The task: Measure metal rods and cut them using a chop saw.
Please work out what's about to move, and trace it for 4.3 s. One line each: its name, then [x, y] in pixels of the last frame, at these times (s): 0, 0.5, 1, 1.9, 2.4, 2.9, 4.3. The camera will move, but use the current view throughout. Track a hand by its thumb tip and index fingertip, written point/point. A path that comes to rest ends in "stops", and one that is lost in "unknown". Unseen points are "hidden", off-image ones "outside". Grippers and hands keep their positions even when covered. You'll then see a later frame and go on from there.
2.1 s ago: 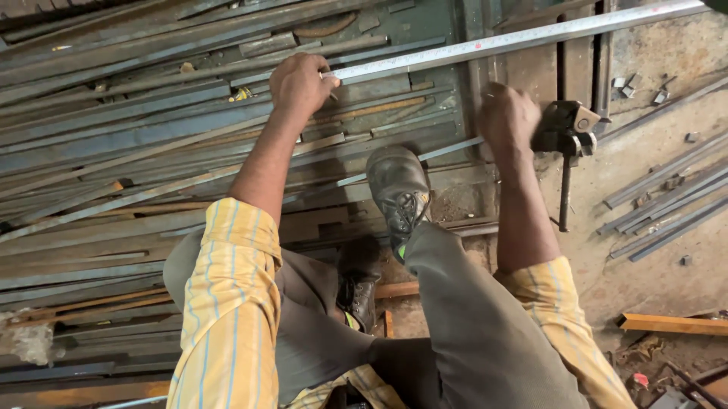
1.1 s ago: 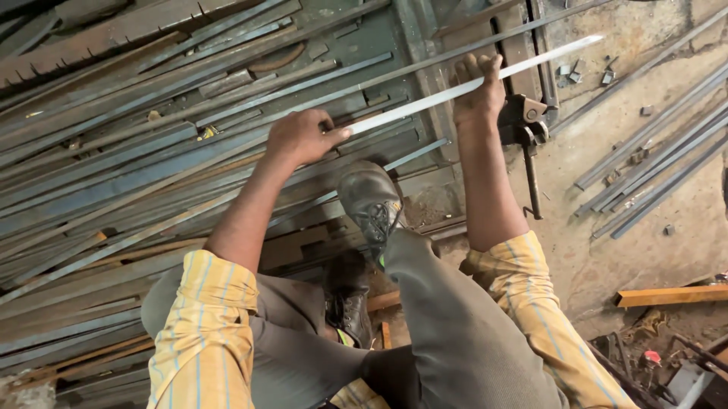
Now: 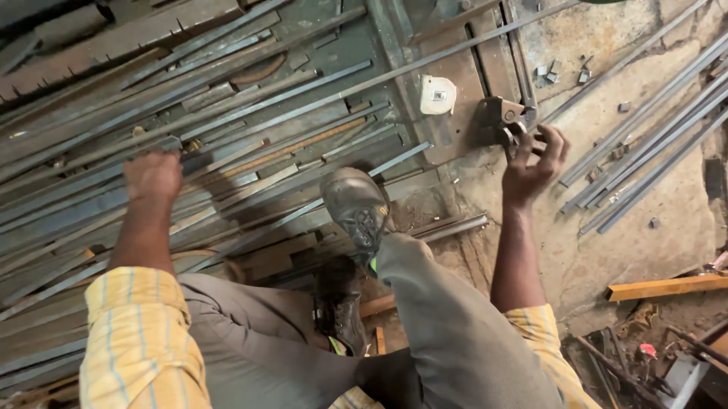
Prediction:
long square steel rod: [341, 94] [354, 80] [366, 65] [353, 77] [354, 76] [338, 75] [323, 71]
red chop saw: [461, 51] [461, 51] [461, 51] [461, 51] [461, 51] [502, 42] [470, 57]
left hand: [178, 166]/[178, 159] [199, 156]/[196, 154] [313, 99]/[307, 91] [284, 116]/[275, 116] [286, 112]/[277, 102] [282, 109]/[276, 98] [263, 85]/[271, 91]
right hand: [529, 134]/[540, 127] [519, 170]/[512, 185] [516, 169]/[514, 187] [558, 160]/[556, 160] unknown

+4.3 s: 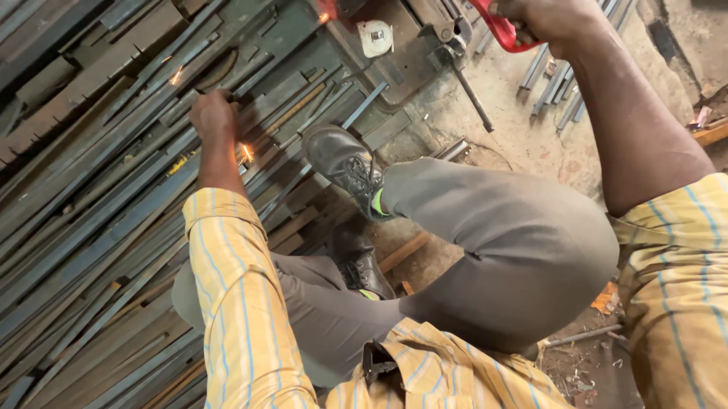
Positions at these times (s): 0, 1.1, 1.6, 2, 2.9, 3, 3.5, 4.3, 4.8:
long square steel rod: [273, 62] [268, 114] [243, 98] [239, 91] [240, 89] [240, 96] [262, 64] [285, 54] [285, 48]
red chop saw: [398, 9] outside outside outside outside outside outside outside outside
left hand: [223, 90]/[231, 94] [249, 143]/[203, 122] [241, 140]/[192, 133] [238, 128]/[193, 123] [233, 131]/[195, 131] [234, 134]/[206, 140] [232, 125]/[207, 121] [144, 172]/[126, 165] [127, 156]/[107, 150]
right hand: [495, 6]/[502, 12] [448, 50]/[451, 22] [431, 59]/[435, 35] [434, 67]/[435, 47] [423, 88]/[430, 62] [430, 87]/[435, 60] outside outside [489, 1]/[496, 14]

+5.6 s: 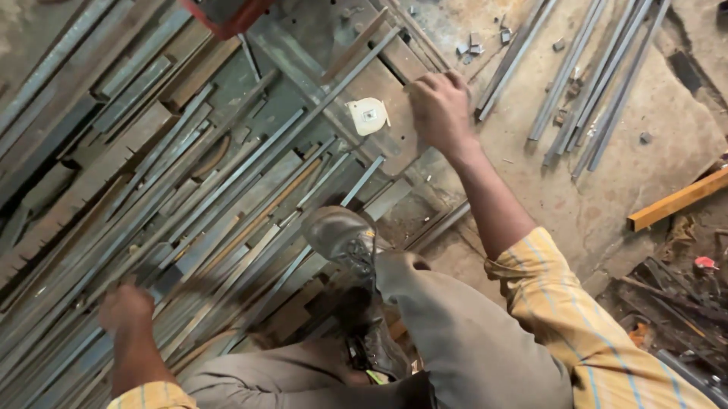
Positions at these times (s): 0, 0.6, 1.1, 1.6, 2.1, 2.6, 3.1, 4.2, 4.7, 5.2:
white tape measure: [367, 116] [367, 116] [367, 116] [367, 116] [352, 123] [347, 121] [336, 135] [235, 200] [231, 207] [277, 186]
long square steel rod: [290, 134] [274, 142] [308, 116] [294, 127] [284, 126] [301, 117] [315, 90] stops
left hand: [143, 288]/[134, 274] [160, 264]/[155, 270] [294, 134]/[281, 119] [166, 252]/[166, 253] [226, 195]/[215, 184] [261, 162]/[254, 159] [289, 137]/[273, 128] [261, 186]/[252, 181] [256, 196]/[240, 172] [300, 173]/[287, 175]
right hand: [415, 96]/[409, 85] [385, 115]/[386, 108] [405, 105]/[405, 72] [363, 108]/[366, 88] [348, 134]/[359, 101] [347, 120]/[354, 109] [344, 130]/[346, 106] [469, 25]/[448, 34] [458, 20]/[445, 32] outside

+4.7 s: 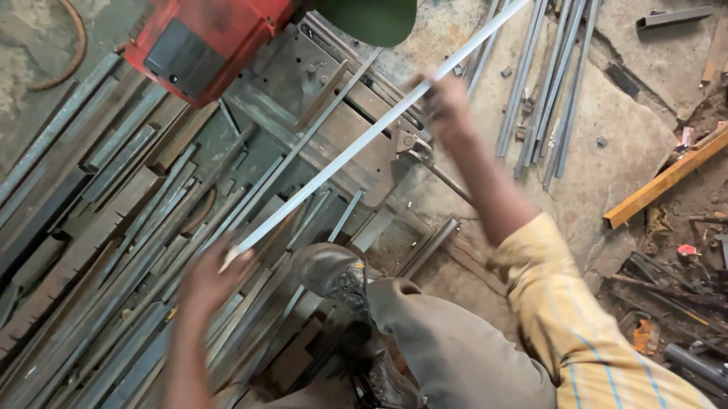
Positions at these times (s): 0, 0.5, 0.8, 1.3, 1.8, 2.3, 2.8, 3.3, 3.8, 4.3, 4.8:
white tape measure: [229, 259] [273, 233] [330, 192] [335, 191] [334, 192] [330, 192] [251, 199] [202, 229] [203, 224] [204, 224] [216, 219]
white chalk stick: hidden hidden hidden hidden hidden hidden [448, 48] [332, 130] [284, 147] [310, 143] [336, 138]
left hand: [251, 254]/[234, 231] [292, 227]/[280, 228] [349, 179]/[333, 184] [353, 177]/[339, 186] [350, 178]/[337, 188] [349, 180]/[332, 186] [264, 194]/[244, 185] [215, 221]/[203, 219] [215, 218]/[200, 216] [216, 219]/[199, 216] [239, 209]/[211, 204]
right hand: [429, 71]/[418, 82] [480, 9]/[475, 9] [457, 29]/[461, 17] [452, 35]/[459, 18] [448, 34]/[454, 17] [441, 38]/[450, 22] [437, 56]/[444, 25] [339, 136]/[325, 121] [289, 148]/[289, 144] [288, 144]/[285, 141] [335, 130]/[341, 119]

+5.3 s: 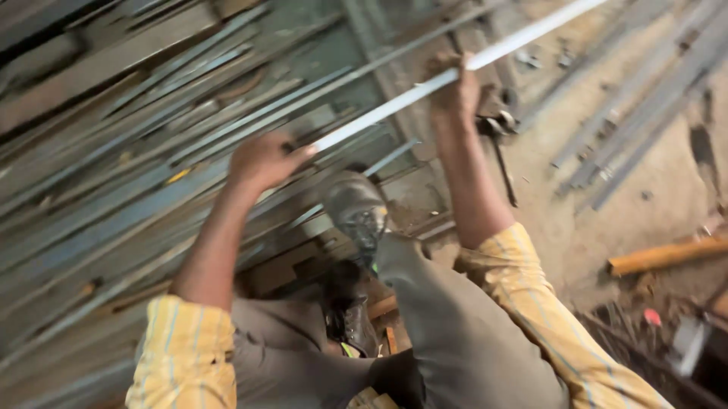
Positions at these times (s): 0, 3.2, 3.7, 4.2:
white tape measure: [290, 150] [342, 146] stops
long square steel rod: [341, 82] [278, 79] hidden hidden
red chop saw: [432, 40] hidden hidden [487, 119]
left hand: [317, 151]/[294, 152] [258, 88]/[254, 83] unknown

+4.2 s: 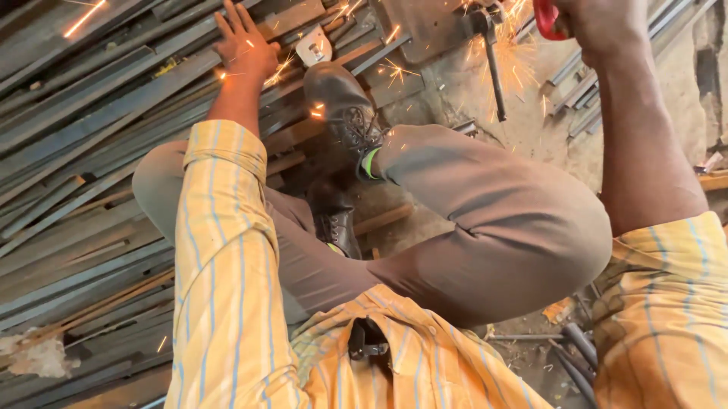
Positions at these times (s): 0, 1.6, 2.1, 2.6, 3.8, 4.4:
long square steel rod: hidden outside outside [320, 20] [327, 18] [316, 23]
red chop saw: [478, 11] outside outside outside stops
short square steel rod: hidden hidden hidden outside outside [669, 1]
left hand: [276, 47]/[235, 3] [284, 39]/[251, 7] [207, 69]/[193, 65] [173, 100]/[171, 95] [186, 110]/[173, 106] [140, 124]/[139, 123]
right hand: outside/[555, 4] [552, 12]/outside unknown

